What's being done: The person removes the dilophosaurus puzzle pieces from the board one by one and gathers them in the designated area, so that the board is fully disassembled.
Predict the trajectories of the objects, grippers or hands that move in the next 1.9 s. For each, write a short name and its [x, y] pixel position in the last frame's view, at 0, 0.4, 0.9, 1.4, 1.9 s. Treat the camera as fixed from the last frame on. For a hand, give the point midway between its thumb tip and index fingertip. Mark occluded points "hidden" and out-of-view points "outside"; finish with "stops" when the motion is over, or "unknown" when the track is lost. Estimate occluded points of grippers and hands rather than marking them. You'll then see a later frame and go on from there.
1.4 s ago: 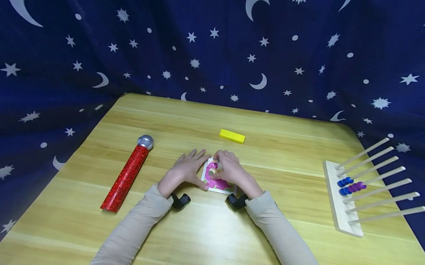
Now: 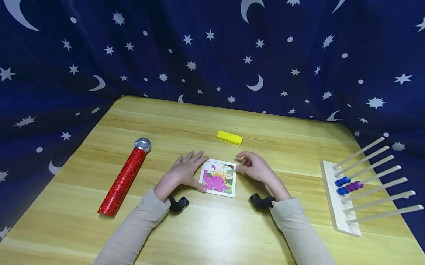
right hand: [241, 165] [226, 172] stops

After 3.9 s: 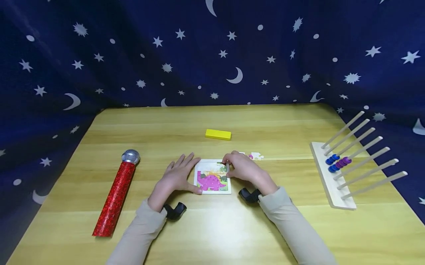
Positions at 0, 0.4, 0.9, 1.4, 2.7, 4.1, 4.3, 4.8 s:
corner puzzle piece with tree picture: [222, 166] [222, 168] [222, 167] [228, 166] hidden [271, 156] stops
puzzle piece with pink dinosaur neck: [202, 175] [202, 175] [202, 175] [202, 175] [202, 175] [201, 174] [218, 168] [241, 170]
right hand: [228, 173] [228, 172] [229, 172] [234, 166] [246, 157] [210, 174] [227, 169] [251, 169]

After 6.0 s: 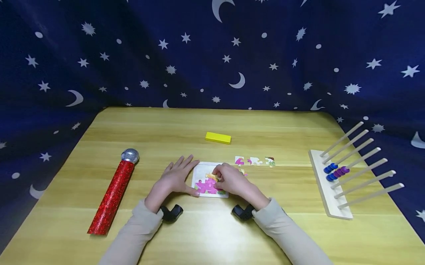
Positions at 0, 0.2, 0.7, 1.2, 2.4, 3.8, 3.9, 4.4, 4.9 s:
orange and pink puzzle piece: [211, 178] [212, 178] [211, 178] [256, 173] stops
orange and green puzzle piece: [220, 180] [220, 180] [220, 180] [220, 180] [219, 180] [270, 175] stops
right hand: [218, 183] [218, 183] [220, 179] [265, 176] [227, 184] [279, 177] [278, 177] [227, 180] [207, 191]

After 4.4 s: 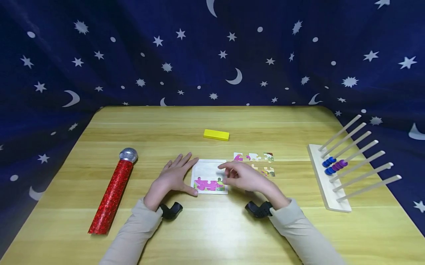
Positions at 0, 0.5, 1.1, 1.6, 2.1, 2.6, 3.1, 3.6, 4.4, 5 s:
pink and green corner puzzle piece: [200, 185] [200, 184] [200, 183] [199, 183] [237, 184] hidden hidden hidden [239, 184] [239, 184]
puzzle piece with pink dinosaur belly: [210, 186] [210, 186] [210, 186] [210, 186] [210, 186] [210, 186] [208, 186] [209, 185] [244, 182] [256, 188]
right hand: [226, 177] [206, 189] [207, 188] [206, 185] [245, 184] [232, 181] [215, 189] [216, 190] [252, 185] [255, 183]

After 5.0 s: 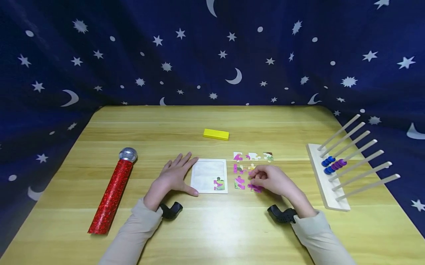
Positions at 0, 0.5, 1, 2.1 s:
green puzzle piece with pink tail: [219, 184] [219, 184] [219, 183] [272, 185]
right hand: [255, 182] [223, 187] [223, 187] [276, 182]

